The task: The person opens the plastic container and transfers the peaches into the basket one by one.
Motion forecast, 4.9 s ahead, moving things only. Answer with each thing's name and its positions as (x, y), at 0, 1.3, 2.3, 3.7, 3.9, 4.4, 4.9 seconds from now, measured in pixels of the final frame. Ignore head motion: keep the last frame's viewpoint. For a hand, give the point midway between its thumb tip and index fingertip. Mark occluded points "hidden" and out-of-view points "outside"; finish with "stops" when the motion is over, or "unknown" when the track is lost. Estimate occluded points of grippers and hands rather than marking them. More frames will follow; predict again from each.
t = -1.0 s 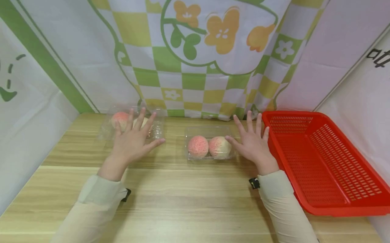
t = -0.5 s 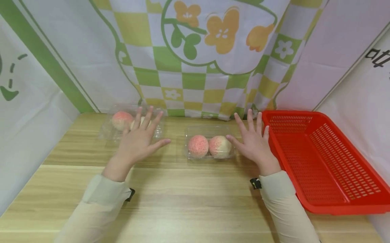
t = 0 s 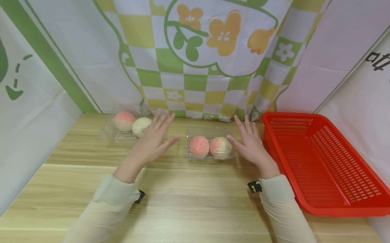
clear plastic clamshell container: (210, 144) (209, 143) (209, 144) (200, 158) stops
pink and yellow peach: (221, 148) (220, 148) (221, 148) (211, 162) (212, 164) (212, 164) (213, 161)
pink peach: (199, 146) (199, 147) (199, 147) (188, 161) stops
left hand: (172, 125) (185, 139) (185, 141) (174, 155) (174, 157) (174, 158) (170, 162)
right hand: (225, 126) (224, 135) (221, 142) (214, 155) (214, 157) (215, 158) (206, 152)

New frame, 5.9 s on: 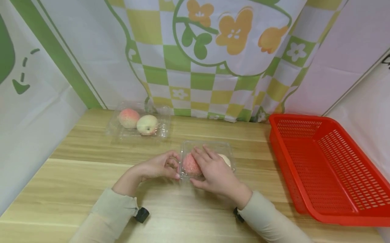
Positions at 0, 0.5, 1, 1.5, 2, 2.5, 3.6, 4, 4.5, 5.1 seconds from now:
right hand: (186, 165) (187, 164) (187, 165) (188, 163) (187, 163) (187, 163) (212, 159) (212, 158) (214, 158) (216, 154)

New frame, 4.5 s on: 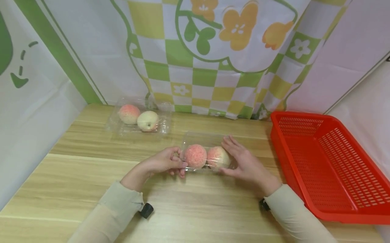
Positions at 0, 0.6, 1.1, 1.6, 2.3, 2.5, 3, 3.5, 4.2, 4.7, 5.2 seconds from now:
clear plastic clamshell container: (208, 153) (208, 153) (207, 152) (208, 152) (208, 152) (208, 151) (208, 145) (209, 140) stops
right hand: (215, 155) (217, 151) (216, 151) (215, 151) (219, 137) (220, 132) (222, 119) (222, 109) (225, 109) (226, 113) (231, 109)

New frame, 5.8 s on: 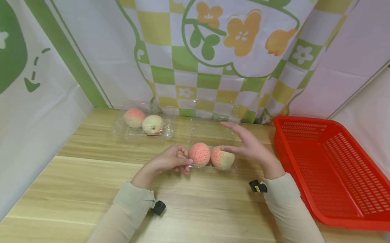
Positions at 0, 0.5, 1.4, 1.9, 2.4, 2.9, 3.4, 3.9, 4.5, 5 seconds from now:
pink and yellow peach: (222, 157) (222, 157) (221, 156) (221, 156) (221, 156) (222, 153) (223, 147) (228, 139) (240, 126) (261, 120)
right hand: (215, 135) (212, 147) (210, 153) (210, 154) (210, 154) (212, 151) (213, 145) (217, 137) (228, 125) (247, 119)

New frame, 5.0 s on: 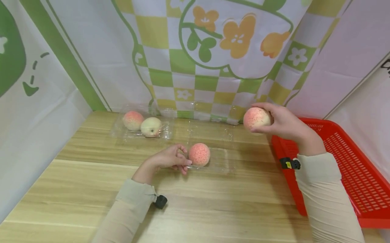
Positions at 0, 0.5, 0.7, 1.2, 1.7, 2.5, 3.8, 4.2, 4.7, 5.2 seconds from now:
pink and yellow peach: (257, 120) (279, 122) (289, 123) (299, 128) (297, 136) (293, 145) (292, 148) stops
right hand: (244, 120) (268, 119) (277, 119) (288, 125) (285, 132) (280, 141) (280, 144) (281, 140) (282, 127) (270, 108)

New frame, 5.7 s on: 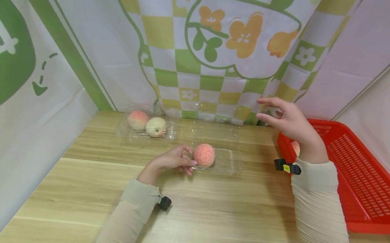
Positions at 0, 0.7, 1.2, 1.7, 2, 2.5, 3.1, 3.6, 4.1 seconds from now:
right hand: (249, 110) (218, 135) (206, 146) (199, 150) stops

